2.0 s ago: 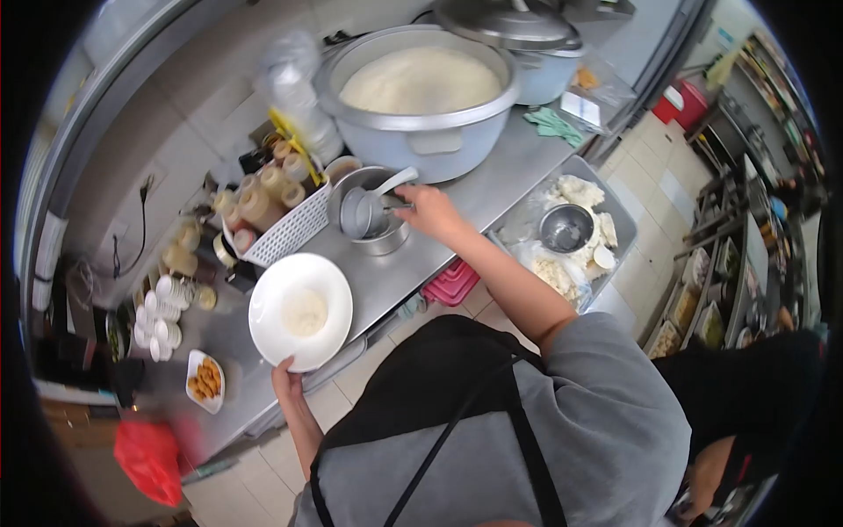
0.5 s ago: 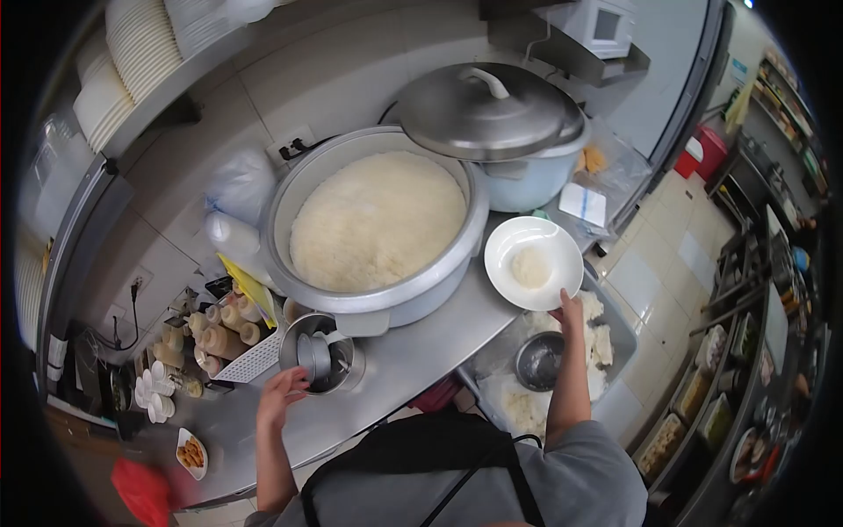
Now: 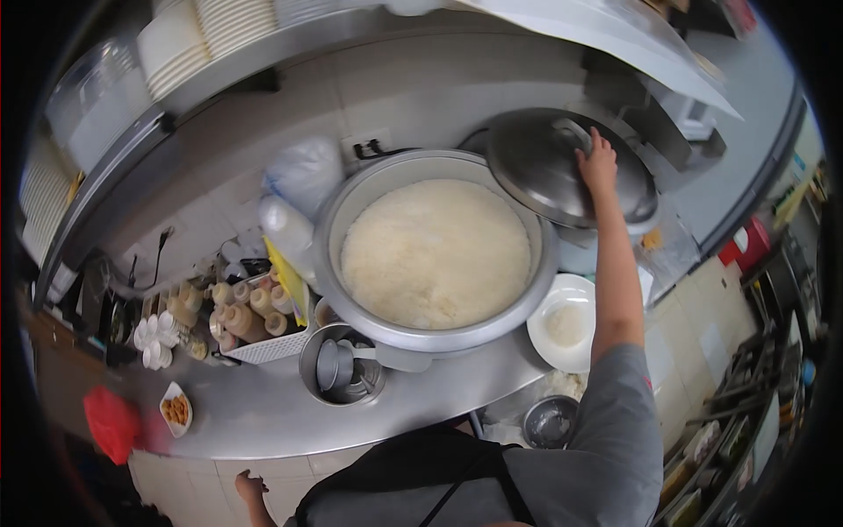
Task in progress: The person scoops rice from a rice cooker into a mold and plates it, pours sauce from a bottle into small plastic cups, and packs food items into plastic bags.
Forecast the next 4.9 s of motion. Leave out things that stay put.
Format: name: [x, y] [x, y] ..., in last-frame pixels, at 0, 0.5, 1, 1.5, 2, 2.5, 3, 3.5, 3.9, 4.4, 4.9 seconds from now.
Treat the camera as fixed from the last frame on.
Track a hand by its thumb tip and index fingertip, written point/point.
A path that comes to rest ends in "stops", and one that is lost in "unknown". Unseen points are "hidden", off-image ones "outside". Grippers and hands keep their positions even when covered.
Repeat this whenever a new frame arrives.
large metal rice cooker lid: [569, 165] [524, 163] [434, 230] [390, 259] stops
small brown clothespin: hidden hidden hidden hidden hidden hidden [119, 366] [119, 366] [119, 366] [119, 367] [127, 407]
left hand: [248, 478]/[243, 466] [311, 518]/[301, 518] [311, 526]/[306, 523] outside [194, 463]/[193, 458] [176, 437]/[177, 432] [153, 414]/[157, 409] [124, 367]/[126, 367] [124, 364]/[120, 370] [122, 365]/[115, 370] [137, 417]/[123, 394]
right hand: [580, 150]/[595, 129] [551, 130]/[552, 110] [444, 188]/[447, 166] [209, 384]/[195, 370] [224, 406]/[209, 381] [211, 404]/[219, 393] [223, 434]/[222, 418] [210, 420]/[212, 424] [210, 427]/[212, 433] [185, 422]/[188, 422] [134, 404]/[138, 403]

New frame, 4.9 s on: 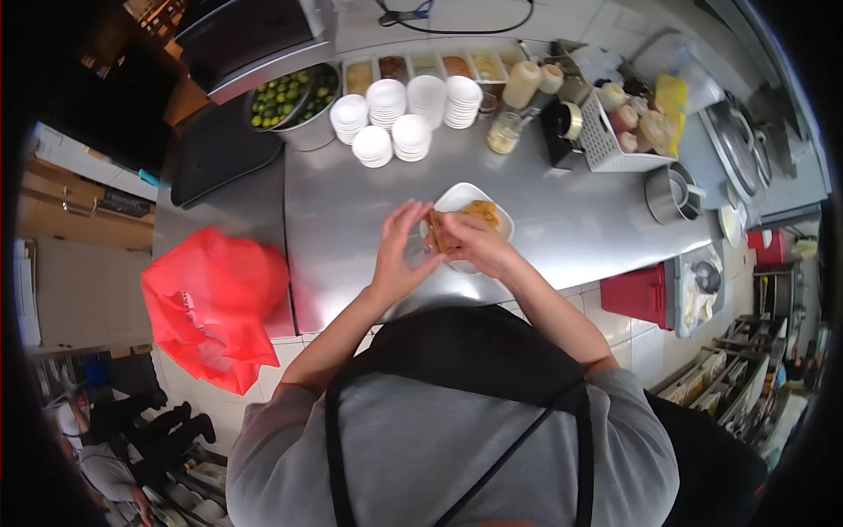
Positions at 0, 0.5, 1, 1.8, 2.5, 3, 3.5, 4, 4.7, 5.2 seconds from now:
square white dish of fried food: [472, 224] [468, 229] [399, 223] [239, 151] [242, 142] stops
small brown clothespin: [437, 229] [490, 184] [384, 182] [211, 154] [217, 146] stops
small white sauce cup: [371, 142] [371, 142] [371, 142] [371, 142] [371, 142] [357, 148] [361, 177] [465, 190] [475, 218] [482, 201]
large squeeze bottle of brown sauce: [653, 129] [653, 129] [653, 129] [653, 129] [653, 129] [652, 129] [741, 116] [561, 264] [535, 286] [558, 270]
left hand: [438, 252]/[416, 201] [421, 229]/[412, 217] [365, 251]/[370, 240] [241, 166]/[241, 165] [316, 153]/[320, 157] [342, 142]/[340, 142] [344, 186]/[346, 179] [448, 198]/[451, 191] [460, 224]/[461, 211] [468, 208]/[471, 204]
right hand: [446, 221]/[435, 220] [493, 171]/[494, 168] [518, 191]/[530, 169] [584, 237]/[589, 230] [623, 200]/[626, 214] [640, 124]/[670, 116] [761, 109]/[791, 125] [561, 246]/[540, 205] [513, 269]/[502, 257] [561, 258]/[543, 227]

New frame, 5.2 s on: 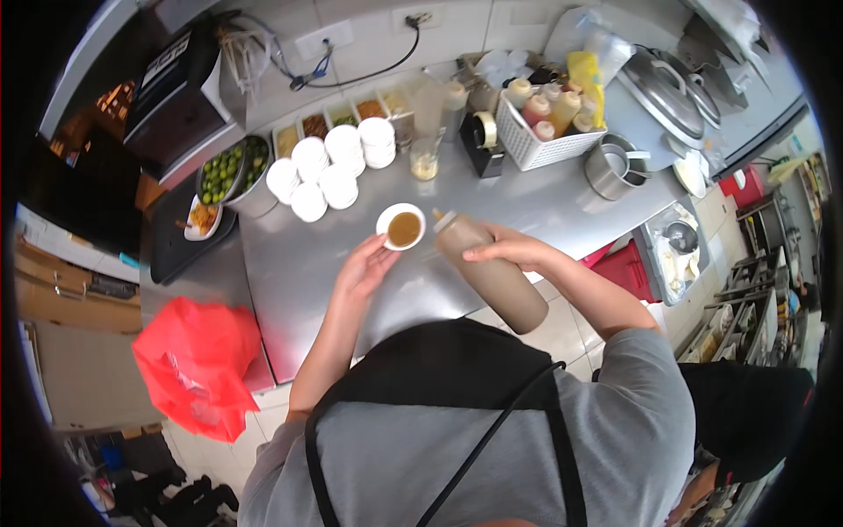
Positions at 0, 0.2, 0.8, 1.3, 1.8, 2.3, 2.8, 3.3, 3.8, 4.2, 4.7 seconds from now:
small white sauce cup: [402, 227] [342, 220] [231, 267] stops
large squeeze bottle of brown sauce: [491, 273] [539, 160] [567, 111] [570, 105] [567, 114] stops
left hand: [384, 236]/[390, 232] [327, 231]/[335, 228] [228, 273]/[230, 273] [227, 260]/[221, 260] unknown
right hand: [469, 258]/[457, 235] [529, 152]/[545, 109] [556, 112]/[587, 95] [570, 105]/[571, 103] [524, 183]/[534, 159] [559, 209]/[571, 188] [586, 171]/[585, 178] [630, 48]/[643, 47] [634, 32]/[632, 30] [639, 24]/[638, 27] [639, 33]/[637, 34]

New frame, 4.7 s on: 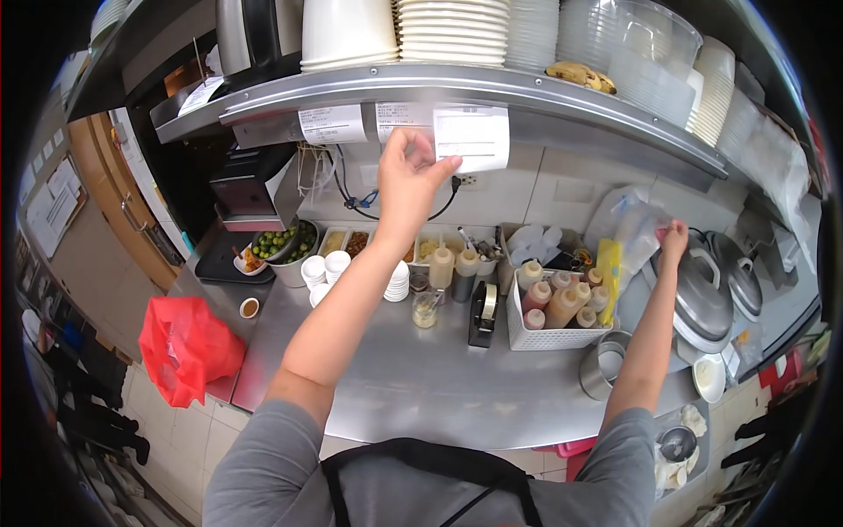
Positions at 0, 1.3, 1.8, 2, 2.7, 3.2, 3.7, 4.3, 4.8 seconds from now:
white paper order ticket: [472, 137] [147, 504] hidden hidden hidden hidden hidden hidden hidden
small clear plastic bag: [651, 229] [162, 508] [110, 443] [114, 443] hidden hidden hidden [72, 411] [106, 470]
left hand: [458, 156]/[431, 155] [149, 516]/[144, 510] unknown
right hand: [672, 218]/[670, 220] [144, 498]/[147, 497] [96, 440]/[97, 439] [102, 443]/[103, 440] [160, 391]/[161, 388] [112, 402]/[114, 398] [129, 405]/[132, 404] [64, 380]/[66, 381] [103, 470]/[107, 467]

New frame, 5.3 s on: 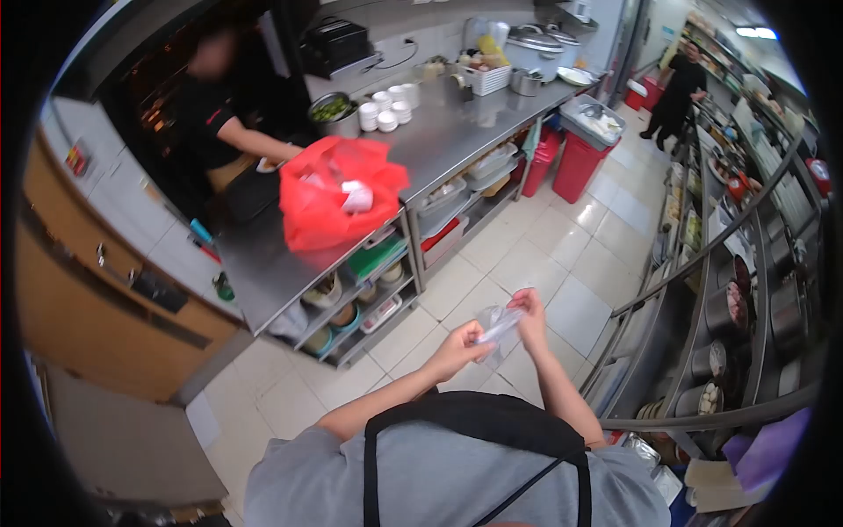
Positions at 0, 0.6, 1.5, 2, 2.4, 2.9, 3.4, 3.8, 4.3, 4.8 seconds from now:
small clear plastic bag: [497, 329] [548, 196] [487, 109] [445, 108] [425, 130] [414, 132] [412, 132] [414, 136] [416, 129] [421, 115]
left hand: [491, 346]/[479, 342] [543, 185]/[545, 178] [476, 107]/[479, 102] [444, 111]/[436, 105] [430, 138]/[417, 131] [415, 141]/[403, 134] [413, 141]/[403, 134] [416, 144]/[405, 138] [418, 138]/[408, 131] [420, 123]/[411, 116]
right hand: [515, 309]/[516, 298] [557, 202]/[555, 197] [498, 112]/[489, 110] [455, 107]/[443, 109] [359, 91]/[354, 93] [322, 98]/[319, 98] [326, 99]/[322, 99] [329, 96]/[325, 95] [323, 102]/[318, 99] [390, 66]/[385, 74]

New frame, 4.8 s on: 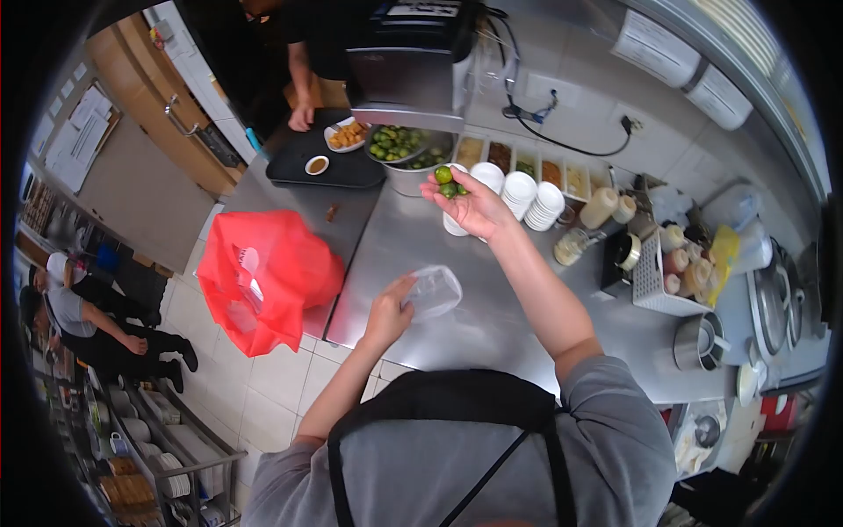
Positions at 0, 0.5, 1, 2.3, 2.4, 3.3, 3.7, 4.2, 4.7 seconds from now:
small clear plastic bag: [432, 292] [508, 278] [528, 281] [531, 301] [542, 295] [517, 311] [567, 305] [541, 298] [554, 310]
handful of small green limes: [449, 183] [511, 285] [526, 317] hidden hidden hidden [571, 309] [563, 315] [553, 323]
left hand: [406, 305]/[413, 280] [492, 288]/[499, 255] [534, 315]/[521, 243] [497, 311]/[492, 303] [502, 310]/[496, 300] [504, 292]/[501, 290] [565, 298]/[563, 300] [543, 308]/[545, 297] [550, 301]/[557, 288]
right hand: [454, 169]/[434, 177] [513, 289]/[515, 263] [534, 296]/[534, 278] [573, 311]/[578, 300] [539, 324]/[543, 311] [537, 341]/[538, 340] [527, 319]/[528, 313] [552, 287]/[541, 295] [570, 312]/[567, 305]

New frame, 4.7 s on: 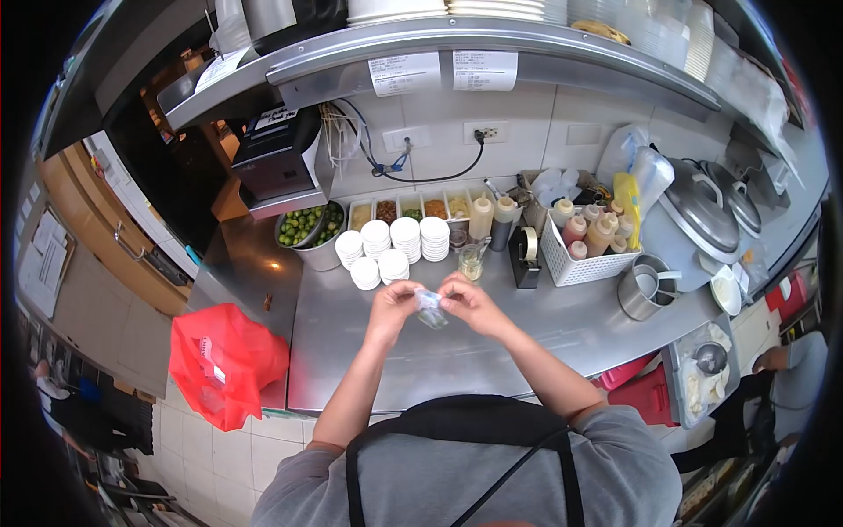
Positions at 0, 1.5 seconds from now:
small clear plastic bag: [429, 308] [462, 283]
handful of small green limes: [433, 319] [454, 319]
left hand: [424, 303]/[426, 290] [460, 305]/[456, 311]
right hand: [442, 304]/[437, 300] [479, 245]/[476, 243]

